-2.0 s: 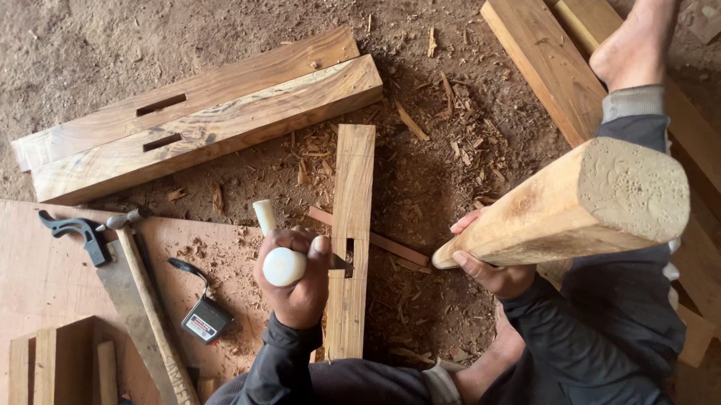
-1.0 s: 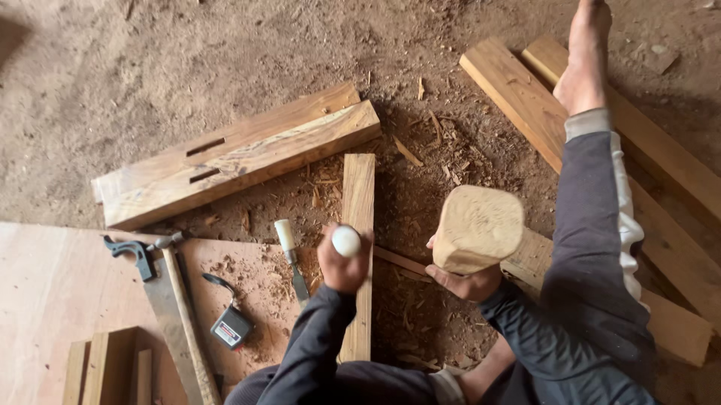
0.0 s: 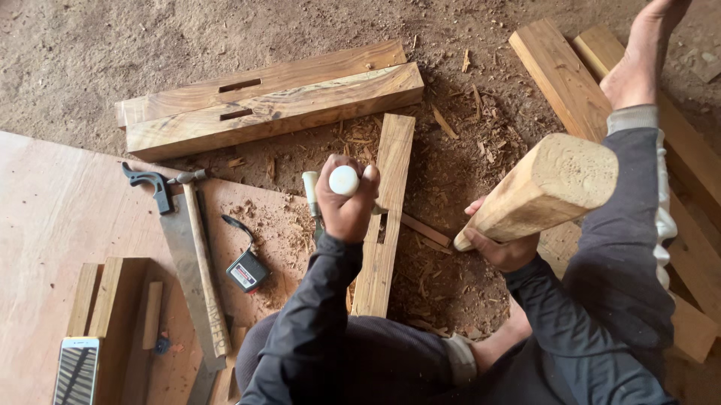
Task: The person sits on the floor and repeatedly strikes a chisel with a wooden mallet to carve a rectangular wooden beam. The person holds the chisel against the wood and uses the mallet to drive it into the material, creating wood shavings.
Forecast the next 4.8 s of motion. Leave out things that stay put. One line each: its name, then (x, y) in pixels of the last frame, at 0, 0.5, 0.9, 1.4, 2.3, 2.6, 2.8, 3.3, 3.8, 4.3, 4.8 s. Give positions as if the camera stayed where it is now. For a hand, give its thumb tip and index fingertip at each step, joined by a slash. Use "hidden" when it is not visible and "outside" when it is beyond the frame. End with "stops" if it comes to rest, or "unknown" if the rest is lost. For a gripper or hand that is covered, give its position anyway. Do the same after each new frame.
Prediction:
wooden mallet: (535, 197) (557, 224) (503, 213) (444, 255) outside (455, 212) (571, 218) (479, 211) (574, 237) (581, 236) (587, 239)
narrow white-handled chisel with green band: (356, 192) (360, 206) (383, 227) (384, 215) (387, 193) (376, 193) (386, 213) (377, 234) (374, 242) (376, 224) (393, 196)
left hand: (370, 166)/(360, 173) (372, 177)/(364, 190) (411, 214)/(394, 220) (397, 212)/(401, 193) (410, 185)/(396, 188) (393, 202)/(384, 192) (405, 203)/(396, 206) (399, 216)/(387, 219) (397, 214)/(385, 219) (395, 197)/(383, 196) (419, 189)/(407, 188)
right hand: (467, 231)/(481, 204) (475, 246)/(489, 229) (483, 293)/(519, 259) (478, 308)/(495, 251) (580, 334)/(646, 336) (488, 300)/(508, 260) (495, 306)/(528, 261) (478, 281)/(503, 243) (480, 252)/(488, 235) (488, 249)/(501, 231) (483, 252)/(499, 227)

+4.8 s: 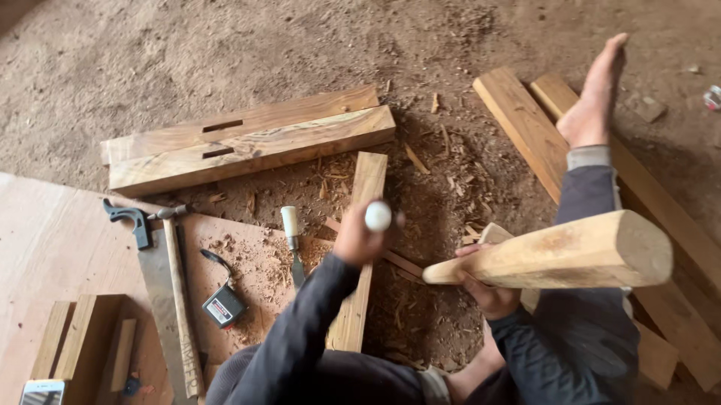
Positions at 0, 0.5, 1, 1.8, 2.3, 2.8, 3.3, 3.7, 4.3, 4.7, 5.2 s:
wooden mallet: (552, 256) (544, 268) (518, 269) (541, 282) (538, 304) (543, 285) (552, 269) (532, 255) (539, 246) (535, 263) (527, 266)
narrow white-handled chisel with green band: (375, 222) (286, 226) (282, 229) (308, 237) (346, 198) (352, 198) (355, 220) (270, 254) (297, 259) stops
wide white-handled chisel: (294, 247) (294, 247) (294, 247) (294, 247) (294, 247) (294, 247) (294, 247) (294, 247) (292, 222) (296, 225) (295, 231)
left hand: (400, 214)/(388, 214) (333, 197)/(324, 209) (345, 189)/(338, 201) (364, 208)/(353, 217) (381, 183)/(370, 191) (371, 190)/(358, 179) (381, 209)/(373, 217) (262, 199)/(265, 215) (295, 214)/(287, 219) (299, 218)/(286, 221) (283, 219)/(273, 207)
right hand: (461, 273)/(474, 249) (455, 278)/(476, 248) (455, 276)/(478, 248) (448, 283)/(471, 254) (449, 296)/(468, 263) (449, 289)/(466, 258) (454, 277)/(467, 244) (458, 271)/(472, 239) (457, 263)/(475, 229) (447, 273)/(463, 239) (447, 279)/(464, 245)

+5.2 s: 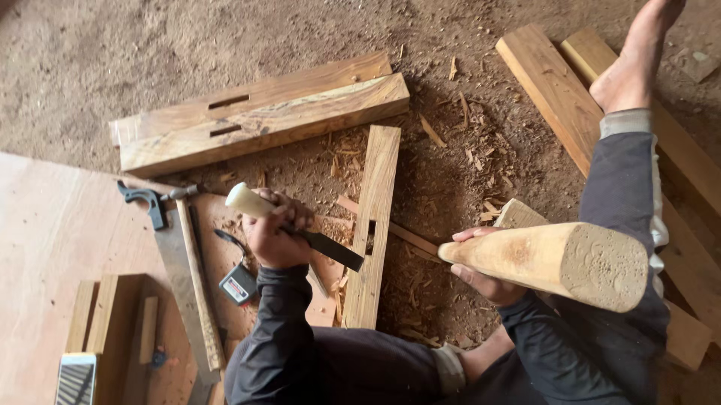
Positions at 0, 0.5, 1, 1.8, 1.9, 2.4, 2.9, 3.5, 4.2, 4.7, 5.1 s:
wooden mallet: (543, 259) (561, 246) (496, 210) (524, 162) (470, 176) (537, 257) (562, 242) (536, 226) (511, 209) (484, 129) (473, 147)
wide white-handled chisel: (293, 226) (337, 215) (369, 223) (367, 223) (371, 222) (374, 229) (321, 203) (350, 198) (379, 204) (404, 198) (408, 203)
left hand: (281, 210)/(271, 198) (350, 208)/(337, 205) (390, 207)/(380, 215) (389, 214)/(379, 217) (391, 215)/(381, 217) (407, 222)/(394, 222) (365, 181)/(329, 182) (400, 182)/(391, 191) (423, 199)/(409, 194) (437, 200)/(430, 190) (437, 204)/(430, 199)
right hand: (456, 269)/(475, 235) (467, 263)/(492, 230) (482, 272)/(501, 229) (486, 282)/(497, 254) (469, 274)/(479, 245) (461, 280)/(474, 255) (486, 255)/(513, 220) (461, 250)/(484, 205) (462, 251)/(457, 208) (465, 239)/(477, 194) (483, 252)/(496, 221)

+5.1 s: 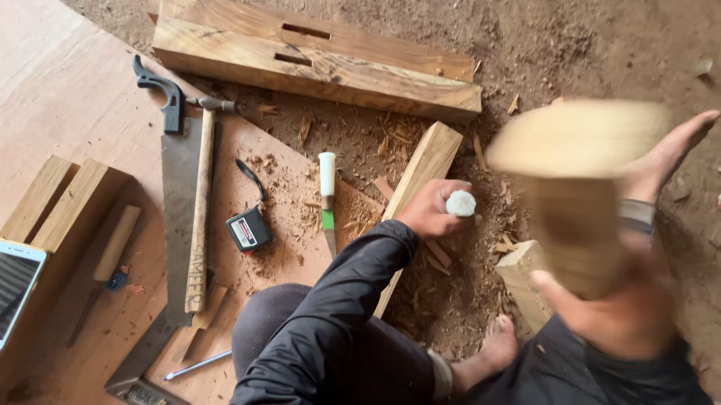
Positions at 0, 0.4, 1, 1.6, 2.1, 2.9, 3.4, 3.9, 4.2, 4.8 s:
wooden mallet: (577, 191) (487, 216) (491, 212) (574, 299) (556, 302) (617, 257) (496, 202) (477, 224) (584, 202) (576, 291)
wide white-handled chisel: (452, 209) (448, 206) (442, 202) (425, 187) (434, 191) (443, 202) (447, 208) (439, 209) (434, 210) (437, 221)
left hand: (470, 221)/(460, 213) (462, 211)/(470, 194) (459, 210)/(464, 184) (463, 189)/(449, 188) (471, 195)/(451, 197) (474, 206)/(463, 199) (454, 216)/(467, 201) (453, 207)/(445, 198) (449, 217)/(441, 211) (461, 225)/(454, 216)
right hand: (543, 283)/(563, 261) (516, 279)/(545, 230) (514, 278)/(546, 232) (482, 300)/(502, 273) (472, 300)/(488, 274) (505, 291)/(523, 267) (505, 273)/(534, 224) (502, 281)/(527, 233) (505, 274)/(526, 260) (483, 286)/(500, 259)

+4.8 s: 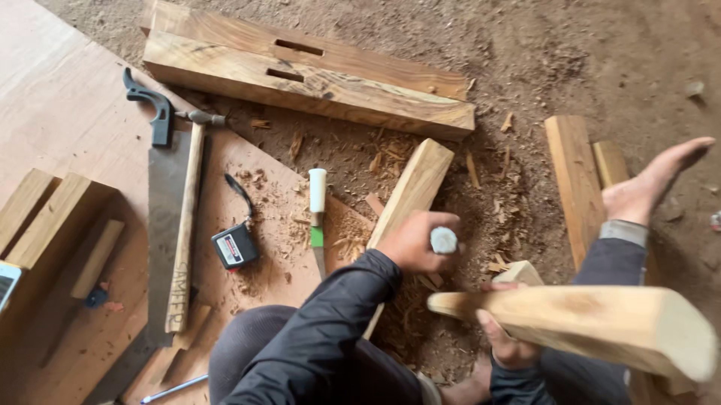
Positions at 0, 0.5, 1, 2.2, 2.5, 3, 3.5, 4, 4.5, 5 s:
wooden mallet: (580, 324) (581, 329) (576, 316) (587, 318) (587, 318) (497, 276) (471, 271) (473, 286) (473, 258) (548, 306)
wide white-handled chisel: (436, 244) (460, 254) (425, 218) (437, 233) (443, 242) hidden hidden hidden (415, 205) (434, 214)
left hand: (461, 250)/(454, 240) (482, 255)/(473, 250) (466, 218)/(438, 216) (473, 242)/(446, 237) (475, 257)/(456, 249) (467, 263)/(460, 243) (451, 272)/(460, 259) (443, 259)/(443, 227) (443, 224)/(442, 201) (439, 219)/(446, 185)
right hand: (483, 313)/(501, 286) (484, 320)/(518, 287) (496, 315)/(530, 284) (487, 312)/(521, 281) (485, 314)/(521, 281) (514, 328)/(555, 262) (499, 327)/(524, 269) (490, 335)/(521, 277) (485, 320)/(525, 278) (477, 301)/(493, 292)

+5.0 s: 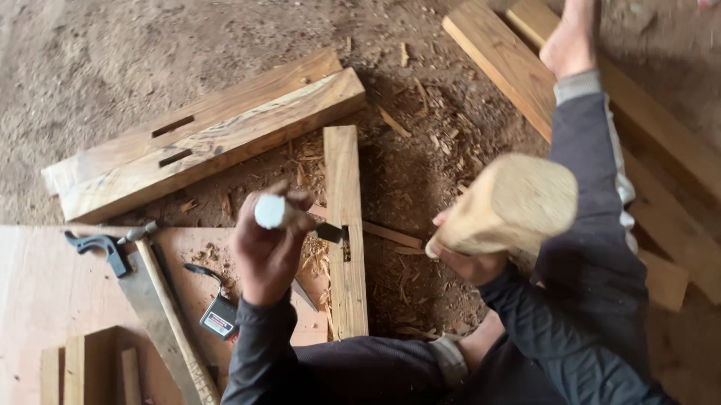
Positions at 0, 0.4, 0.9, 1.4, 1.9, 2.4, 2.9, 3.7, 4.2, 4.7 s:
wooden mallet: (501, 211) (440, 217) (432, 217) (428, 232) (402, 234) (383, 211) (420, 193) (376, 261) (384, 252) (374, 235)
wide white-handled chisel: (293, 220) (295, 235) (315, 229) (322, 229) (325, 233) (329, 237) (317, 240) hidden hidden hidden
left hand: (304, 220)/(284, 190) (290, 221)/(278, 220) (317, 207)/(314, 216) (330, 210)/(324, 214) (342, 216)/(336, 202) (353, 228)/(353, 216) (323, 222)/(319, 229) (306, 240)/(320, 221) (323, 244)/(336, 232) (320, 238)/(318, 213)
right hand: (434, 247)/(438, 232) (422, 252)/(429, 214) (421, 252)/(426, 217) (425, 267)/(443, 217) (430, 269)/(437, 217) (433, 266)/(446, 225) (435, 266)/(459, 217) (426, 283)/(440, 225) (424, 278)/(426, 231) (429, 284)/(444, 233)

